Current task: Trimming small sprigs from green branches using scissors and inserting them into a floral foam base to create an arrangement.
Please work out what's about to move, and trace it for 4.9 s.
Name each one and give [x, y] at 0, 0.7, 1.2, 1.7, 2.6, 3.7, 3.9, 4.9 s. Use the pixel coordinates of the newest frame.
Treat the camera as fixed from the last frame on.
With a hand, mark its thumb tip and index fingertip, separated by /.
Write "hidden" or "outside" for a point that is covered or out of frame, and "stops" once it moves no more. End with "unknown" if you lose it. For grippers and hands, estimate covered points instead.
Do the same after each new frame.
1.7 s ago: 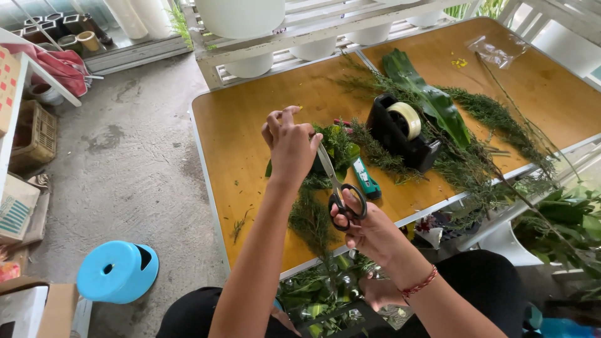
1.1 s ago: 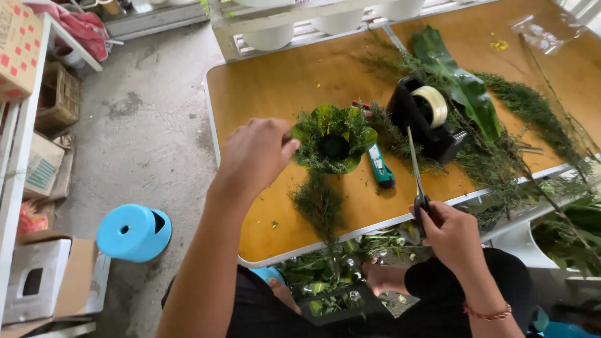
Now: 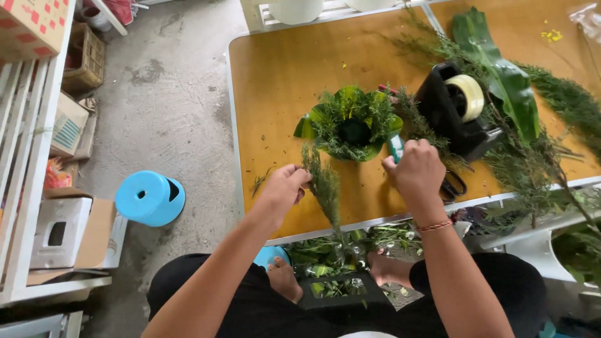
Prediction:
teal utility knife: [396, 148] [424, 155] [357, 232] [317, 205] [316, 198] [316, 193] [323, 191] [358, 180]
green conifer branch: [323, 186] [310, 181] [305, 180] [310, 189] [312, 189] [315, 161] stops
small conifer sprig: hidden hidden hidden hidden hidden [325, 221] [307, 195] [385, 187]
left hand: [306, 179]/[310, 181] [290, 184]/[291, 188] [295, 179]/[295, 177] [298, 182]/[292, 194] [300, 188]/[297, 195] [314, 209]/[320, 206] [316, 202]/[317, 197] [366, 201]/[361, 197]
right hand: [393, 163]/[408, 161] [422, 178]/[437, 180] [351, 222]/[344, 224] [321, 217]/[316, 220] [323, 210]/[322, 213] [329, 215]/[326, 206] [313, 216]/[318, 210] [360, 200]/[362, 196]

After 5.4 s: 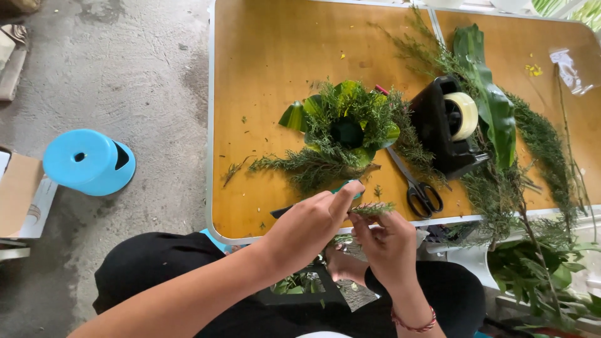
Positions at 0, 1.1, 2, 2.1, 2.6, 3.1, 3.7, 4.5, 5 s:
small conifer sprig: [373, 209] [366, 147] [363, 148] [363, 149] [361, 152] hidden hidden hidden hidden
left hand: [335, 222]/[357, 191] [322, 173]/[317, 137] [320, 168]/[322, 145] [320, 168]/[322, 145] [323, 170]/[325, 151] [323, 168]/[326, 152] [328, 170]/[330, 158] [332, 174]/[334, 166] [325, 162]/[323, 160]
right hand: [354, 218]/[353, 216] [364, 144]/[364, 138] [375, 152]/[362, 140] [372, 151]/[362, 140] [358, 149]/[361, 141] [394, 146]/[381, 133] [373, 165]/[375, 161] [382, 180]/[385, 165] [392, 176]/[391, 171]

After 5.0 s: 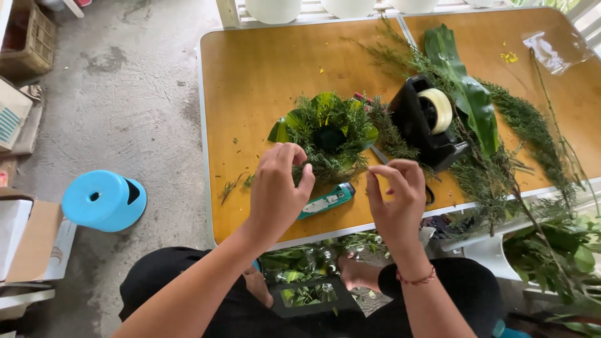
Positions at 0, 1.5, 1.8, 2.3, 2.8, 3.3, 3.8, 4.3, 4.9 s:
black-handled scissors: [399, 174] [399, 174] [399, 174] [399, 174] [399, 174] [403, 185] [403, 233] [353, 237] [344, 216]
left hand: [306, 168]/[303, 166] [297, 164]/[297, 159] [298, 165]/[296, 162] [317, 175]/[318, 167] [324, 176]/[326, 170] [287, 154]/[266, 144] [285, 151]/[274, 140] [282, 153]/[274, 142] [285, 155]/[281, 145]
right hand: [371, 173]/[369, 168] [339, 146]/[349, 147] [422, 129]/[423, 138] [358, 173]/[357, 167] [396, 188]/[409, 178] [408, 200]/[415, 191] [396, 262]/[393, 258] [347, 255]/[345, 261] [337, 235]/[337, 241]

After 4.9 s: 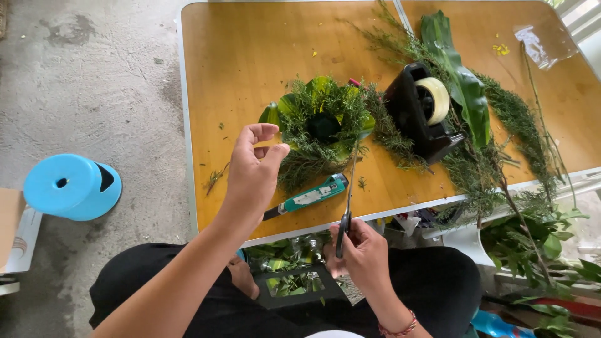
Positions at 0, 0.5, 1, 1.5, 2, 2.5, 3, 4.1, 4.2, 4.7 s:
black-handled scissors: [347, 212] [348, 213] [350, 220] [347, 220] [349, 221] [348, 219] [379, 228] [386, 133] [385, 133] [405, 123]
left hand: [283, 144]/[277, 132] [284, 145]/[280, 134] [287, 147]/[281, 136] [288, 148]/[285, 138] [290, 150]/[289, 141] [292, 151]/[290, 141] [290, 150]/[289, 141] [280, 137]/[277, 126] stops
right hand: [332, 228]/[332, 234] [342, 230]/[334, 228] [342, 232]/[329, 248] [341, 231]/[326, 247] [344, 231]/[327, 248] [339, 227]/[329, 247] [381, 246]/[347, 246] [393, 135]/[407, 158] [391, 136]/[405, 160] [410, 133]/[431, 147]

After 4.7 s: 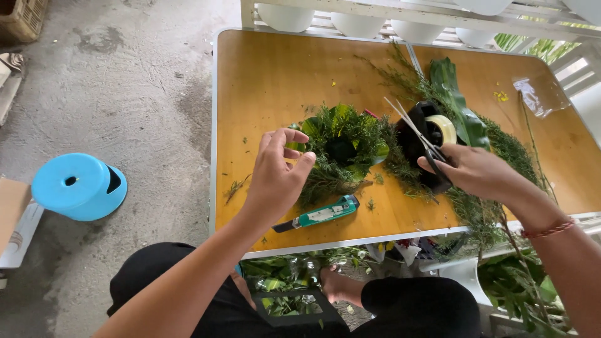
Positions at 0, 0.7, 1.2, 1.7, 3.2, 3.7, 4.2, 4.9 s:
black-handled scissors: [428, 148] [373, 133] [397, 106] [368, 138] [451, 107] [330, 232] [348, 224] [346, 204]
left hand: [310, 153]/[307, 143] [307, 155]/[300, 141] [306, 153]/[302, 143] [308, 154]/[303, 143] [305, 153]/[301, 143] [289, 139]/[285, 129] [291, 143]/[287, 133] [294, 144]/[289, 134]
right hand: [423, 160]/[441, 175] [378, 152]/[396, 156] [386, 126]/[420, 143] [370, 162]/[409, 160] [456, 113]/[420, 145] [340, 244]/[325, 271] [349, 236]/[350, 259] [341, 211]/[364, 239]

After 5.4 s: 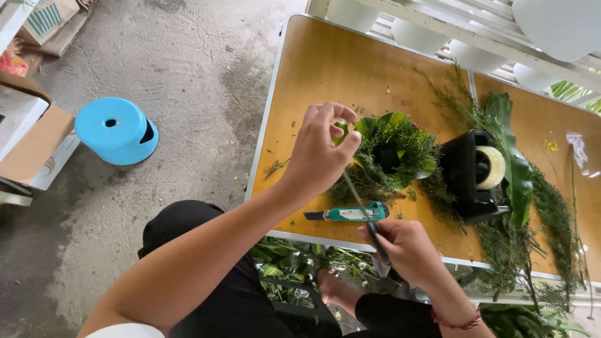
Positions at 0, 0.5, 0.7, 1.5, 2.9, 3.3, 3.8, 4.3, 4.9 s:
black-handled scissors: [369, 223] [374, 242] [384, 231] [384, 201] [422, 220] [426, 215] stops
teal utility knife: [351, 214] [351, 214] [351, 214] [351, 214] [351, 214] [351, 214] [350, 216] [429, 251] [456, 294]
green conifer branch: [350, 188] [350, 188] [350, 188] [350, 188] [350, 188] [350, 188] [350, 188] [350, 188] [381, 198]
left hand: [357, 134]/[354, 122] [350, 138]/[348, 133] [353, 143]/[351, 149] [353, 139]/[353, 139] [396, 159]/[383, 139] [326, 125]/[323, 129] [305, 159]/[304, 144] [334, 233]/[323, 188] [360, 201]/[360, 194]
right hand: [361, 236]/[363, 248] [372, 257]/[367, 278] [380, 241]/[389, 270] [372, 209]/[389, 241] [429, 238]/[441, 235] [432, 226]/[443, 224] [345, 218]/[343, 205] [441, 250]/[434, 237] [477, 287]/[462, 287]

